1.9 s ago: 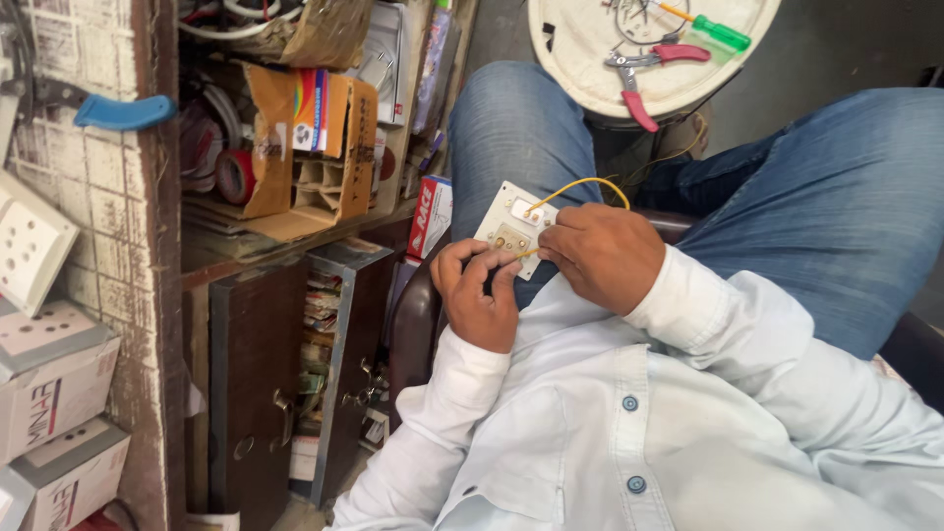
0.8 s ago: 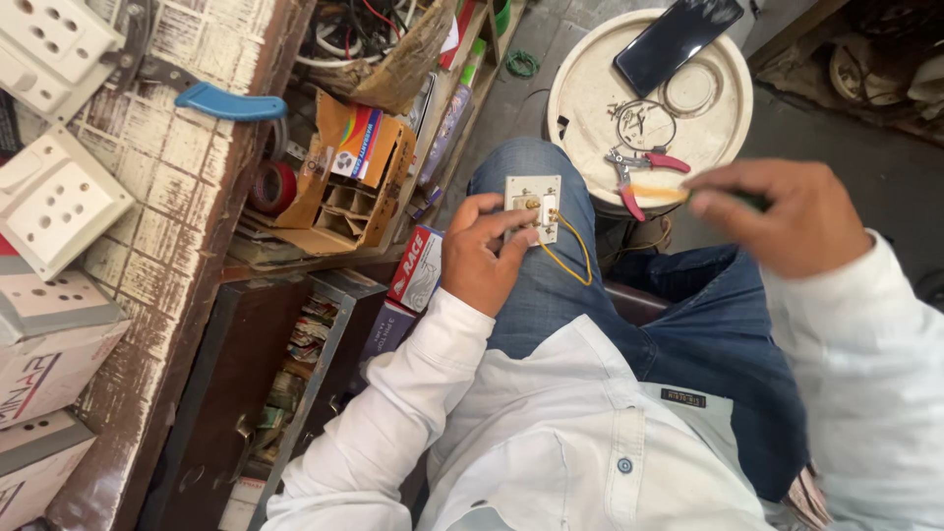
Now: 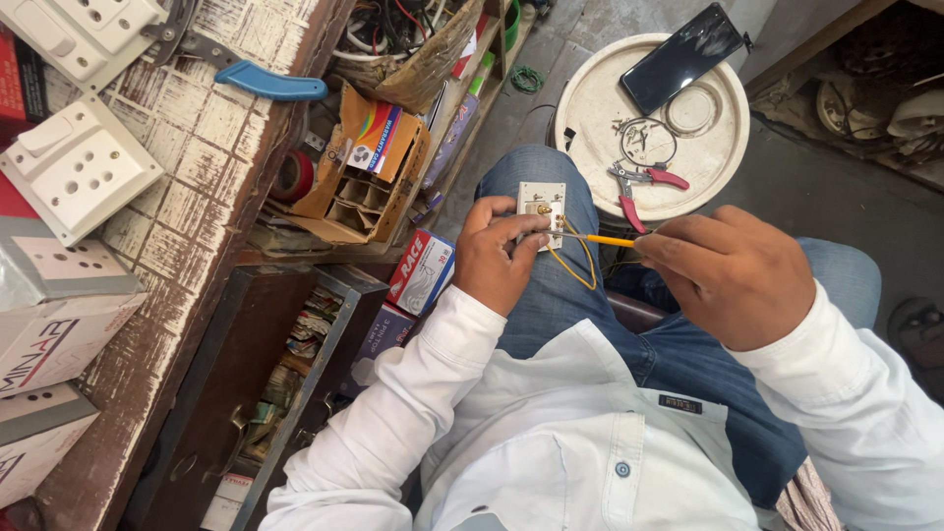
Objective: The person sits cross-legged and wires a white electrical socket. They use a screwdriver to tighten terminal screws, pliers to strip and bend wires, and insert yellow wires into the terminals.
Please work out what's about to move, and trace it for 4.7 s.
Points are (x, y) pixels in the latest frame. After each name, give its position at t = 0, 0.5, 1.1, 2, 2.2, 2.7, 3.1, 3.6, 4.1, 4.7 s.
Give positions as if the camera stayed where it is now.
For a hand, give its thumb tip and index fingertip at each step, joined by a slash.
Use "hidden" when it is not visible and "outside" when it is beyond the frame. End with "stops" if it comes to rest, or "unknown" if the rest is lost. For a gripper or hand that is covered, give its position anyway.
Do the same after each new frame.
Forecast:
white switch socket plate: (541, 212) (538, 214) (532, 224) (555, 233) (554, 233) (551, 230) (549, 230) (551, 232) (523, 208) (524, 212)
green and yellow screwdriver: (625, 242) (616, 248) (636, 241) (614, 227) (606, 226) (593, 230) (601, 231) (753, 120) (644, 238) (628, 240)
short looped yellow wire: (587, 277) (587, 278) (595, 273) (621, 282) (619, 284) (605, 287) (604, 289) (617, 279) (526, 108) (500, 109)
left hand: (543, 239)/(543, 220) (545, 240)/(544, 219) (535, 248)/(514, 198) (555, 243)/(562, 227) (555, 242)/(564, 229) (557, 244)/(567, 231) (549, 243)/(562, 234) (559, 303)/(565, 207) (530, 185)/(541, 172) (523, 170)/(536, 175)
right hand: (653, 264)/(641, 244) (638, 275)/(655, 259) (646, 268)/(656, 243) (656, 242)/(631, 230) (658, 238)/(622, 225) (634, 242)/(613, 222) (618, 251)/(630, 229) (770, 143)/(747, 153) (660, 259)/(672, 239) (638, 264)/(643, 240)

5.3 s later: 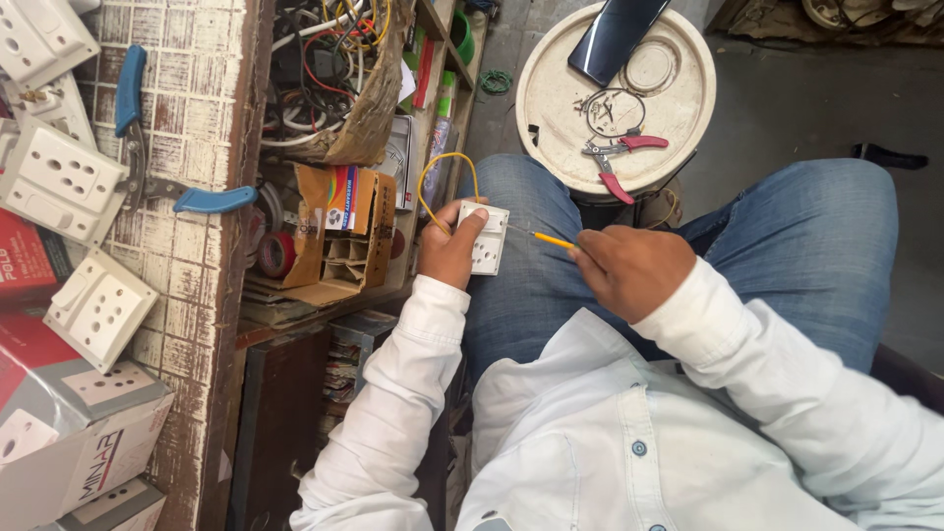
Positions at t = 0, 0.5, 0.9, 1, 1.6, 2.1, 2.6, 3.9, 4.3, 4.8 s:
green and yellow screwdriver: (561, 242) (559, 241) (556, 239) (559, 243) (558, 240) (551, 242) (552, 239) (541, 238) stops
short looped yellow wire: (444, 156) (456, 167) (457, 165) (459, 166) (466, 165) (470, 161) (470, 163) (453, 162) (462, 162) (474, 162)
left hand: (481, 213)/(486, 204) (480, 213)/(493, 214) (482, 214)/(490, 211) (482, 214)/(490, 211) (488, 215)/(494, 213) (487, 216)/(491, 213) (485, 212)/(499, 217) (483, 241)/(469, 221) (486, 240)/(471, 225) (491, 243)/(477, 227)
right hand: (575, 260)/(581, 249) (571, 262)/(581, 237) (568, 260)/(586, 249) (568, 268)/(582, 239) (581, 258)/(582, 236) (596, 274)/(577, 247) (597, 265)/(573, 241) (573, 261)/(556, 242) (583, 263)/(556, 242) (576, 266)/(569, 243)

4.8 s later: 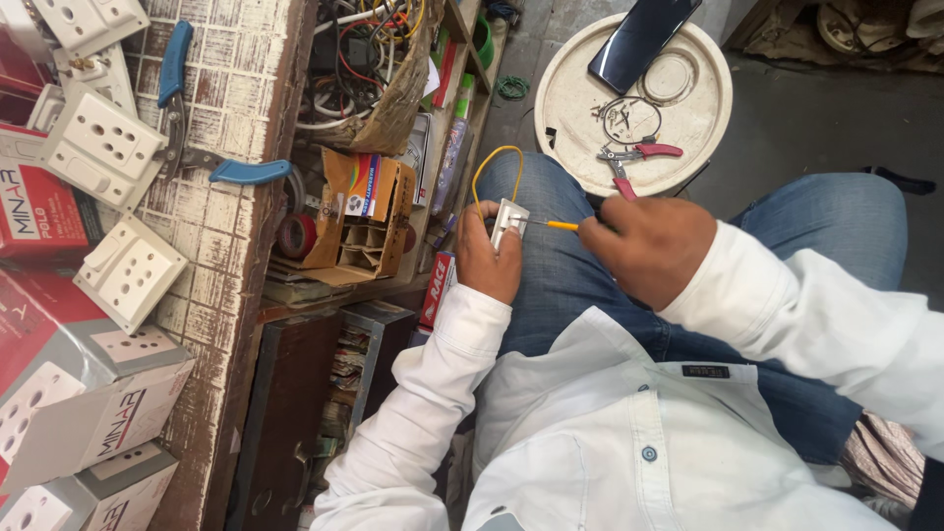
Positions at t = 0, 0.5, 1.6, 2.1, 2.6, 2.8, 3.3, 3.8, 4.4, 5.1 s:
white switch socket plate: (509, 229) (514, 228) (518, 238) (519, 231) (519, 232) (520, 232) (520, 232) (523, 234) (531, 246) (530, 250)
green and yellow screwdriver: (565, 226) (565, 232) (592, 233) (567, 259) (570, 259) (570, 258) (574, 261) (579, 263) (628, 216) (559, 223)
short looped yellow wire: (499, 149) (506, 149) (507, 155) (495, 140) (492, 141) (494, 141) (496, 141) (492, 145) (607, 256) (576, 280)
left hand: (509, 231)/(496, 214) (509, 232)/(495, 210) (516, 256)/(492, 206) (505, 254)/(492, 240) (506, 254)/(495, 238) (506, 254)/(497, 237) (510, 254)/(501, 239) (509, 254)/(494, 239) (498, 281)/(507, 262) (533, 294)/(527, 223)
right hand: (596, 253)/(591, 229) (597, 258)/(600, 241) (608, 259)/(600, 232) (588, 288)/(584, 265) (604, 283)/(584, 261) (608, 282)/(585, 261) (610, 289)/(583, 262) (588, 285)/(587, 265) (609, 249)/(619, 221) (558, 246)/(570, 236)

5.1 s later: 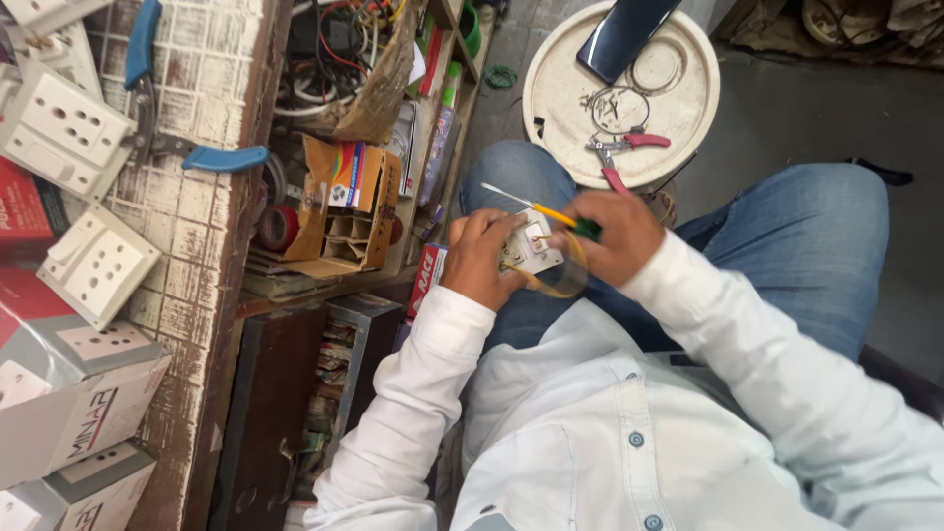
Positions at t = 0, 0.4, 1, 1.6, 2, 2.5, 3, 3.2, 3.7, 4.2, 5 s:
white switch socket plate: (531, 243) (517, 231) (538, 218) (560, 192) stops
green and yellow screwdriver: (558, 217) (489, 149) (540, 198) (621, 129) stops
red-handled wire stripper pliers: (614, 150) (614, 150) (614, 150) (611, 155) (618, 170) (634, 164) (700, 122) (703, 109) (726, 101) (714, 109) (695, 114)
short looped yellow wire: (575, 274) (480, 168) (492, 173) (493, 156) stops
left hand: (529, 288)/(524, 218) (535, 277)/(482, 180) (481, 233)/(475, 215) (470, 185)/(459, 171) (586, 91)/(585, 95) (578, 121)/(577, 124) (587, 164)/(597, 146) (590, 151)/(593, 147) (591, 144)/(607, 140) (599, 132)/(602, 127) (584, 156)/(588, 150)
right hand: (555, 241)/(567, 230) (489, 180)/(514, 166) (541, 235)/(542, 216) (599, 185)/(617, 147) (607, 219)/(611, 149) (629, 206)/(634, 155) (674, 165)/(718, 119) (674, 150)/(721, 106) (706, 131)/(717, 100) (695, 141)/(699, 112) (677, 138)/(679, 119)

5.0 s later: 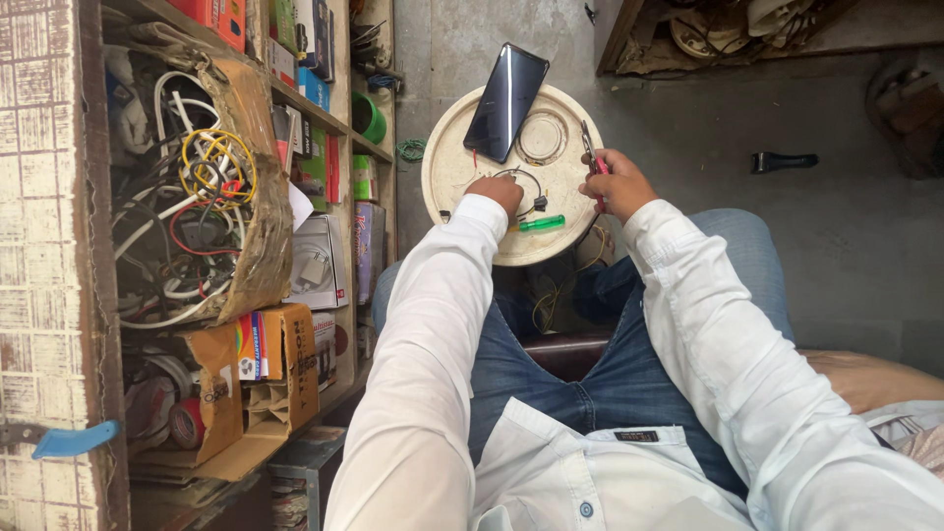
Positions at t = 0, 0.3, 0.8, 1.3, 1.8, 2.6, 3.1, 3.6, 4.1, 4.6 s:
red-handled wire stripper pliers: (594, 162) (595, 160) (563, 176) (570, 176) (579, 168) (553, 266) (560, 257) (566, 235) (573, 211) (574, 192)
thin black wire with small component: (528, 187) (531, 173) (507, 174) (539, 148) (533, 180) (511, 217) (512, 233) (495, 221) (456, 210) (474, 191)
left hand: (506, 210)/(509, 201) (520, 184)/(518, 176) (492, 150)/(491, 139) (520, 150)/(521, 140) (516, 181)/(512, 162) (501, 242)/(510, 232) (550, 264)/(524, 250) (530, 245)/(500, 261) (481, 219)/(486, 196) (425, 306)/(410, 283)
right hand: (585, 184)/(584, 162) (585, 185)/(583, 163) (566, 208)/(549, 174) (556, 191)/(560, 169) (556, 196)/(561, 167) (552, 295)/(548, 241) (567, 284)/(565, 242) (564, 280)/(561, 223) (571, 252)/(574, 198) (568, 229)/(580, 183)

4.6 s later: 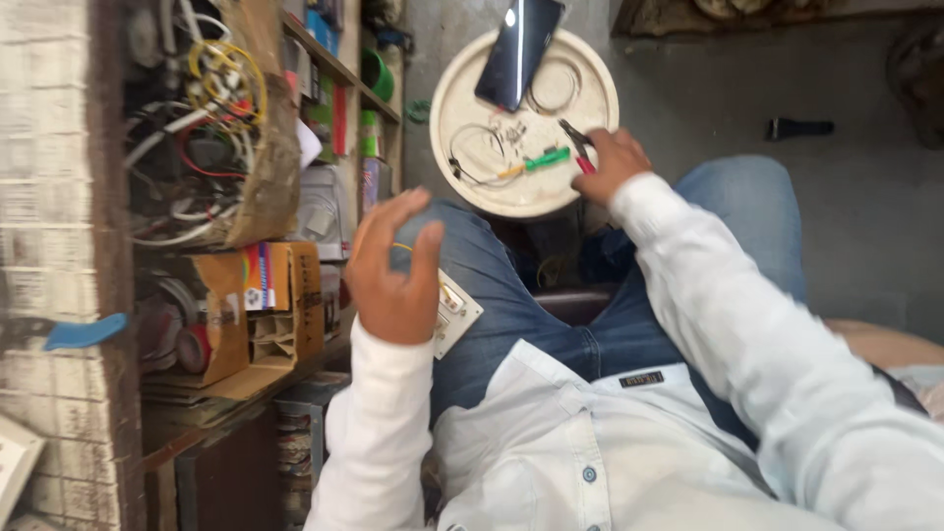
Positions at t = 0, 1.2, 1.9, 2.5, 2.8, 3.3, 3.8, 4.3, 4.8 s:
red-handled wire stripper pliers: (581, 149) (553, 128) (553, 128) (552, 145) (552, 138) (526, 170) (517, 173) (532, 160) (520, 172)
long yellow wire: hidden hidden (552, 266) (507, 251) (513, 255) (509, 244) stops
left hand: (434, 229)/(420, 204) (385, 291)/(368, 282) (534, 278)/(532, 250) (462, 155)/(468, 149) (481, 157)/(482, 153) (476, 146)/(477, 146) (486, 150)/(486, 146) stops
right hand: (576, 183)/(588, 136) (528, 274)/(531, 269) (573, 294)/(573, 266) (561, 190)/(550, 118) (565, 179)/(552, 114) (539, 221)/(519, 169) (524, 211)/(510, 174) (535, 204)/(518, 156) (530, 203)/(515, 139)

